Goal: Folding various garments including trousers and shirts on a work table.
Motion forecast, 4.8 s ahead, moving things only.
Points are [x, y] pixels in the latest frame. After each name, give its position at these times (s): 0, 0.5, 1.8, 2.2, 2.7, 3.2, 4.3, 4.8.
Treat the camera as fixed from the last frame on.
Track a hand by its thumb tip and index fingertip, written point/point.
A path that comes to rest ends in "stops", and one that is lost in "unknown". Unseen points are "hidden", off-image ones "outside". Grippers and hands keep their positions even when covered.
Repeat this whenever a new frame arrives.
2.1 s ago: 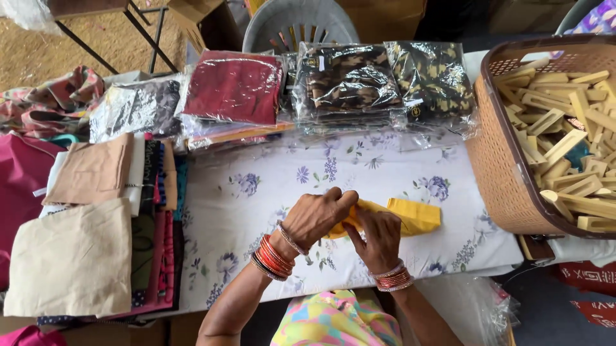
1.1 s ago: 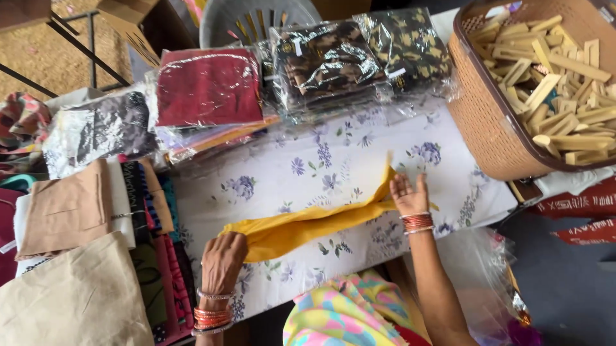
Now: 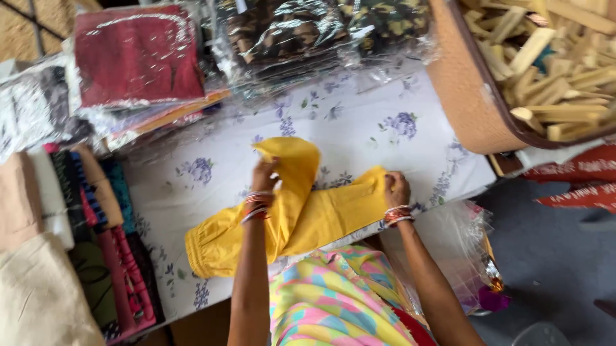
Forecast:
yellow trousers: [298, 216] [281, 208] [276, 181] [278, 180] [280, 179] [284, 193] [285, 200] [284, 198]
left hand: [277, 164]/[277, 160] [150, 310]/[144, 304] [213, 192]/[182, 184] [270, 239]/[264, 226] [237, 229]/[241, 218] [241, 242]/[240, 236] [216, 185]/[215, 180] [226, 178]/[221, 170]
right hand: [386, 176]/[391, 175] [416, 137]/[420, 137] [400, 138]/[410, 129] [396, 153]/[407, 141] [408, 158]/[407, 151] [403, 176]/[411, 166] [350, 160]/[364, 139] [290, 193]/[286, 168]

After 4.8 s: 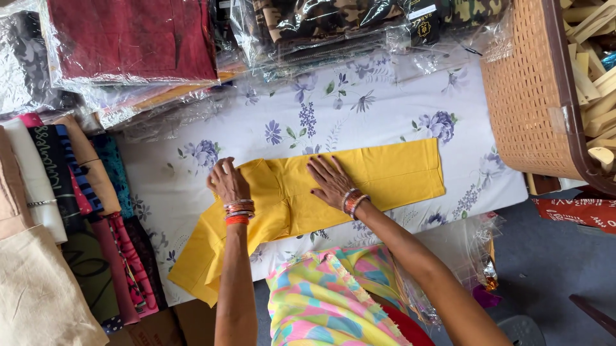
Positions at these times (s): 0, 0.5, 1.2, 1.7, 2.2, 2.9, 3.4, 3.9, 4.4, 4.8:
left hand: [240, 169]/[235, 161] [311, 191]/[296, 167] [327, 195]/[322, 172] [299, 235]/[294, 211] [299, 191]/[288, 174] [278, 192]/[262, 172] [316, 238]/[319, 215] [317, 236]/[319, 215] [309, 235]/[309, 214] [307, 236]/[308, 214]
right hand: [311, 192]/[308, 164] [325, 198]/[323, 173] [354, 171]/[372, 150] [433, 165]/[452, 145] [318, 196]/[312, 172] [393, 151]/[415, 130] [268, 175]/[248, 161] [236, 166]/[231, 132] [310, 201]/[310, 172] [419, 160]/[440, 137]

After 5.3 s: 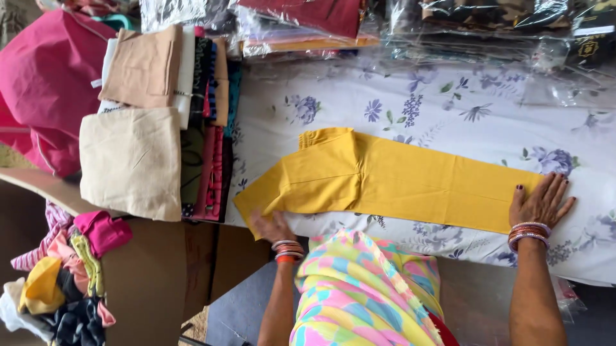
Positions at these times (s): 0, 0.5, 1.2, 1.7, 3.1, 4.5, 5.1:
yellow trousers: [380, 175] [379, 180] [413, 191] [405, 185] stops
left hand: [277, 209]/[259, 210] [256, 223]/[247, 233] [386, 201]/[392, 192] [302, 187]/[290, 177] [308, 192]/[287, 173] [362, 167]/[361, 145] [338, 152]/[336, 133]
right hand: [518, 186]/[553, 172] [509, 184]/[547, 173] [499, 193]/[465, 179] [500, 202]/[504, 195] [511, 204]/[538, 193] [407, 180]/[422, 156] [514, 171]/[549, 159]

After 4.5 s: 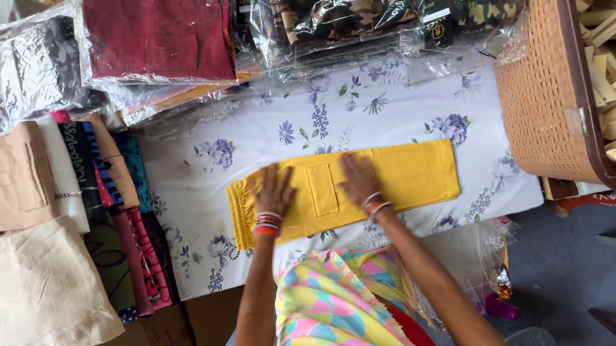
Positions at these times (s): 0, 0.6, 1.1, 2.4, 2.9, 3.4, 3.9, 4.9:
yellow trousers: [339, 188] [339, 188] [339, 188] [343, 184] [331, 221] [330, 199] [336, 192] [333, 190]
left hand: [294, 186]/[284, 165] [266, 180]/[256, 161] [299, 233]/[295, 208] [226, 225]/[228, 217] [197, 250]/[199, 239] [220, 190]/[217, 187] [251, 207]/[230, 203] [269, 226]/[268, 215]
right hand: [340, 183]/[345, 157] [423, 144]/[445, 124] [350, 194]/[360, 167] [426, 191]/[428, 176] [476, 182]/[475, 180] [445, 150]/[450, 150] [395, 178]/[404, 160] [439, 192]/[455, 189]

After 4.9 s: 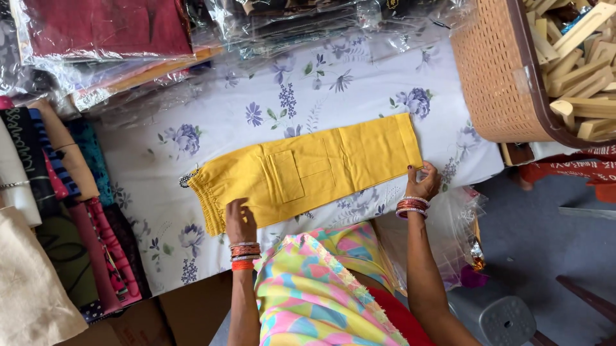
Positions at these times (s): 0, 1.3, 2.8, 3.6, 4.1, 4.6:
yellow trousers: [308, 173] [279, 181] [282, 181] [282, 187] [289, 190] [287, 185]
left hand: [243, 210]/[241, 198] [297, 210]/[300, 203] [239, 174]/[232, 175] [258, 185]/[251, 187] [264, 186]/[258, 187] [259, 188]/[253, 190]
right hand: [410, 166]/[425, 163] [288, 181]/[287, 157] [363, 123]/[379, 99] [230, 168]/[211, 161] [212, 172]/[194, 151] [303, 163]/[296, 138]

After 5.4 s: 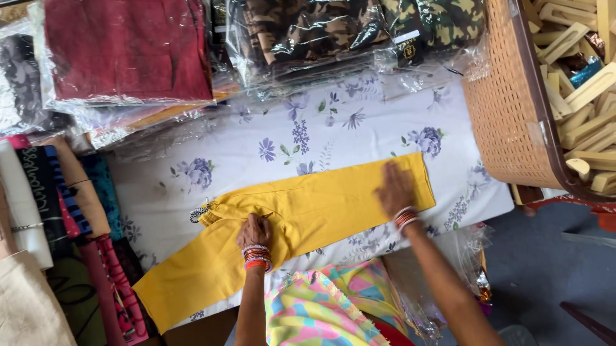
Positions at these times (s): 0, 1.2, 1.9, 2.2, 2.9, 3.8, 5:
yellow trousers: [294, 216] [292, 215] [301, 205] [303, 210] [292, 214] [298, 203] [322, 207]
left hand: [264, 219]/[258, 222] [258, 232]/[266, 224] [270, 223]/[269, 215] [275, 222]/[269, 214] [179, 296]/[161, 318] [169, 303]/[171, 313] [238, 251]/[221, 241]
right hand: [372, 191]/[383, 167] [285, 282]/[264, 264] [294, 248]/[288, 228] [361, 197]/[373, 170] [406, 159]/[423, 142] [402, 178]/[405, 167] [381, 187]/[381, 180]

